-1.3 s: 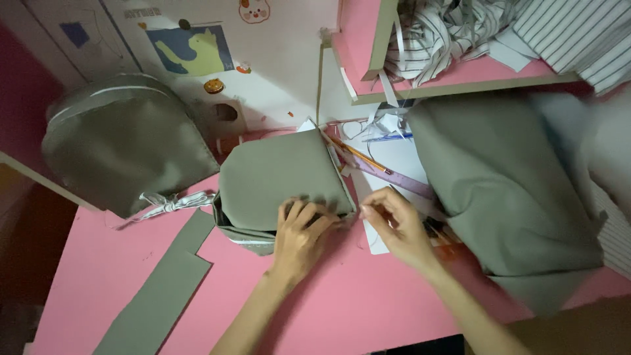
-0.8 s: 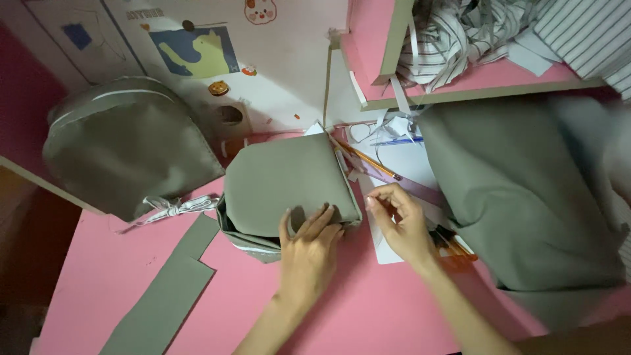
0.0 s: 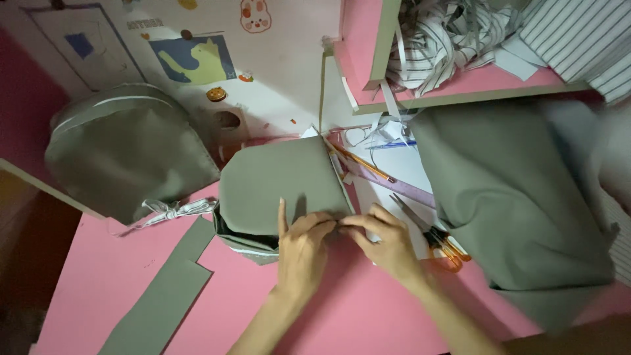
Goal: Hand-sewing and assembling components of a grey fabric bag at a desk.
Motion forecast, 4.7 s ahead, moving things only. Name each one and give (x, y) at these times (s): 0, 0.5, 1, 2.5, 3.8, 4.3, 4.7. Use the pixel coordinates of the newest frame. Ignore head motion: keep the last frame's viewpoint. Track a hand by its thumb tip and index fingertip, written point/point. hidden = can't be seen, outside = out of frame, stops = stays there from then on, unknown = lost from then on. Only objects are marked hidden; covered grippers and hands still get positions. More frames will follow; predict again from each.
left hand: (315, 234)/(336, 224) (320, 230)/(334, 228) (331, 227)/(332, 228) (296, 223)/(313, 225) (307, 234)/(317, 233) (321, 231)/(327, 215) (322, 225)/(328, 222)

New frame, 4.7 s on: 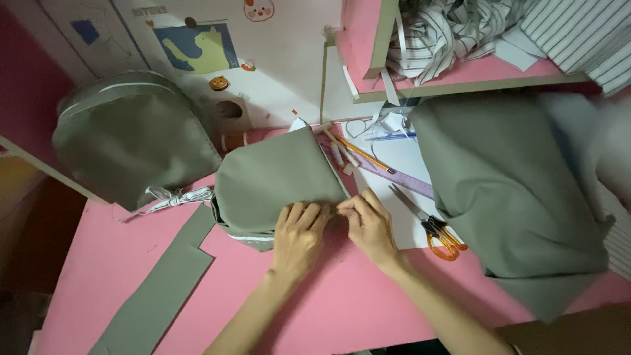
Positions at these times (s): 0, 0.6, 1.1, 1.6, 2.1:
sewing needle with thread: (337, 209) (417, 227) (420, 238) (338, 226) (338, 225)
right hand: (345, 206)/(340, 211) (424, 226)/(417, 244) (420, 247)/(400, 247) (339, 235)/(339, 228) (341, 230)/(340, 227)

